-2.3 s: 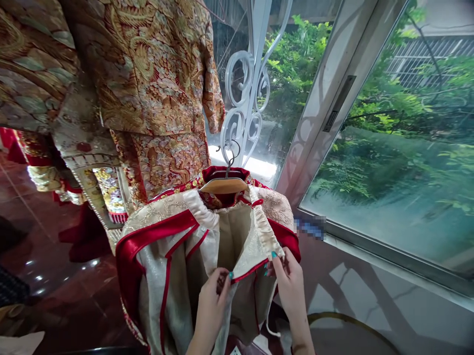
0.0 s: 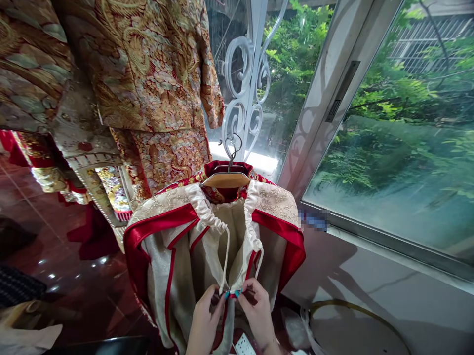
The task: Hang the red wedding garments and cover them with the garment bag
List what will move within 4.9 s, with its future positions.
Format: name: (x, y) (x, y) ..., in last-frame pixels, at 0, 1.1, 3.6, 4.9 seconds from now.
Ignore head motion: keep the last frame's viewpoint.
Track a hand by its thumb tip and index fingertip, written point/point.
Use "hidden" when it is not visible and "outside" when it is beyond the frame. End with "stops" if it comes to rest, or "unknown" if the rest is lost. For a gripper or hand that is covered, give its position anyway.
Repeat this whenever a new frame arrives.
left hand: (225, 292)/(225, 294) (229, 299)/(228, 308) (222, 324)/(225, 325) (226, 299)/(230, 289)
right hand: (238, 295)/(242, 295) (220, 308)/(219, 299) (229, 261)/(233, 248) (230, 288)/(227, 297)

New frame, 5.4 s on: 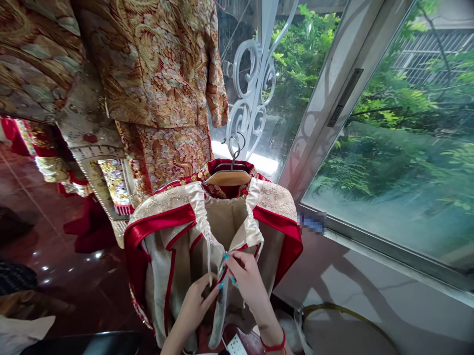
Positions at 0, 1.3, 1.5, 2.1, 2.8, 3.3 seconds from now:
right hand: (224, 259)/(226, 272) (275, 221)/(286, 194) (290, 212)/(284, 192) (287, 209)/(281, 188) (270, 203)/(257, 192) (271, 197)/(263, 187)

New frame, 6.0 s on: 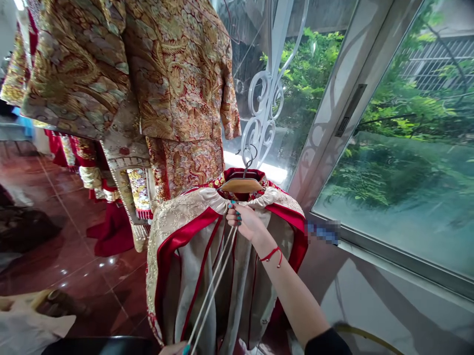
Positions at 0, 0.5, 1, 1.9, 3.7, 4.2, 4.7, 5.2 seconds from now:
cream drawstring garment with red trim: (224, 268) (221, 267) (227, 269) (226, 262) (229, 265) (227, 257) (230, 258) (231, 262)
right hand: (225, 202)/(234, 207) (223, 193)/(224, 193) (218, 202)/(224, 207) (231, 240)/(226, 243) (254, 227)/(245, 231) (271, 226)/(267, 228) (272, 235)/(263, 230) (316, 238)/(309, 247)

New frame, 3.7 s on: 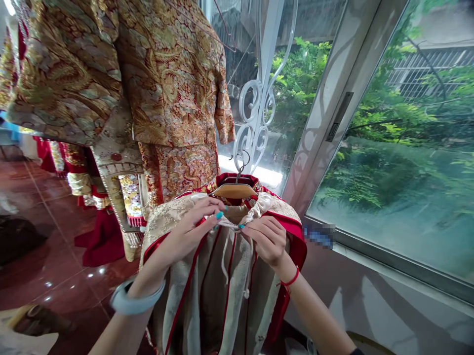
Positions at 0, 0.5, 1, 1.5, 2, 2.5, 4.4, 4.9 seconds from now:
cream drawstring garment with red trim: (221, 274) (220, 265) (223, 266) (223, 270) (218, 264) (219, 266) (226, 270) (216, 269)
right hand: (247, 233)/(237, 238) (264, 232)/(261, 234) (265, 241)/(257, 236) (309, 243)/(302, 252) (290, 264)/(281, 260) (235, 221)/(231, 222) (237, 228)/(241, 244) (231, 229)/(237, 244)

